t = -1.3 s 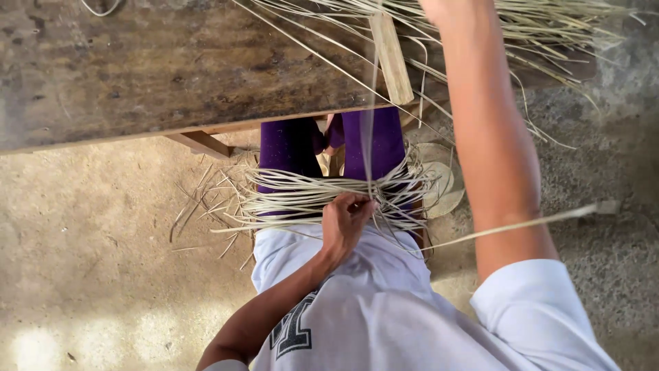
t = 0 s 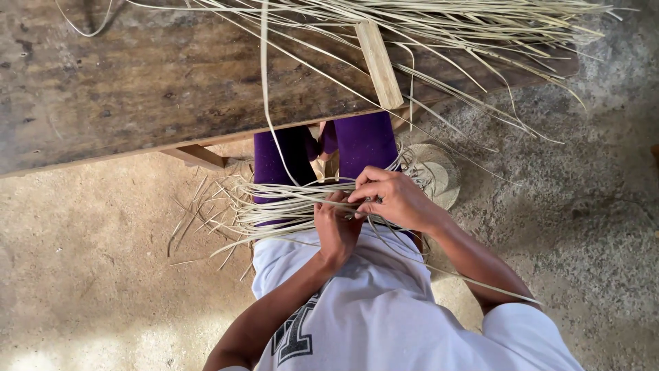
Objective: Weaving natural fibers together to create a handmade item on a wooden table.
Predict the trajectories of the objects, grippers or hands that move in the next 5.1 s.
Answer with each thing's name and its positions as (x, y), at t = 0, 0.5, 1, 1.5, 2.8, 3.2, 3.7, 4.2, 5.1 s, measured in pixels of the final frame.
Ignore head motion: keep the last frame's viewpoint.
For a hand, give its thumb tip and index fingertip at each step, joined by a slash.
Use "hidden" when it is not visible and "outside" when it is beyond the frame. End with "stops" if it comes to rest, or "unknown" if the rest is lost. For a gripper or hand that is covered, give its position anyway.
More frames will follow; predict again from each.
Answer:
partly woven bundle of pale fibers: (338, 201) (340, 203) (351, 198) (357, 204) (351, 198) (349, 199) (340, 199) (336, 199) (327, 201)
left hand: (364, 206)/(360, 208) (356, 202)/(356, 216) (362, 195)/(351, 196) (202, 30)/(224, 33) (357, 203)/(355, 207) (359, 205)/(358, 212) (360, 210)/(360, 212) (358, 210)/(358, 211) (361, 210)/(364, 209)
right hand: (352, 209)/(351, 202) (361, 204)/(359, 206) (364, 213)/(376, 212) (366, 220)/(372, 224) (364, 222)/(367, 224) (378, 216)/(380, 219) (373, 209)/(370, 210) (374, 208)/(368, 209) (363, 212)/(356, 213)

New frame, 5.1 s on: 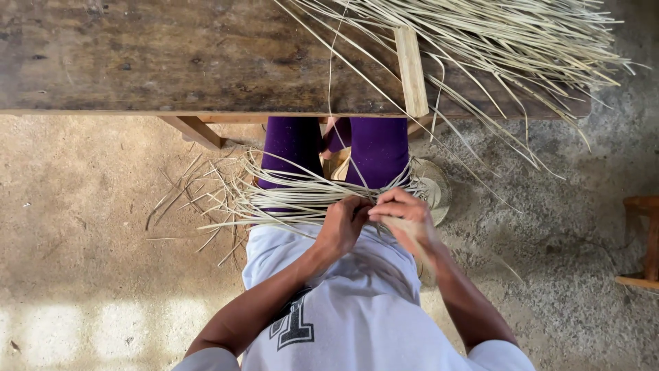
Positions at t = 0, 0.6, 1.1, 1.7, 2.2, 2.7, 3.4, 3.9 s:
partly woven bundle of pale fibers: (340, 196) (347, 196) (352, 199) (354, 198) (365, 196) stops
right hand: (377, 211)/(370, 211) (379, 217)/(373, 213) (362, 172)/(367, 180) (380, 211)/(379, 214) (393, 207)/(389, 210) (382, 189)/(382, 200) (423, 207)/(432, 204) (385, 223)/(383, 222)

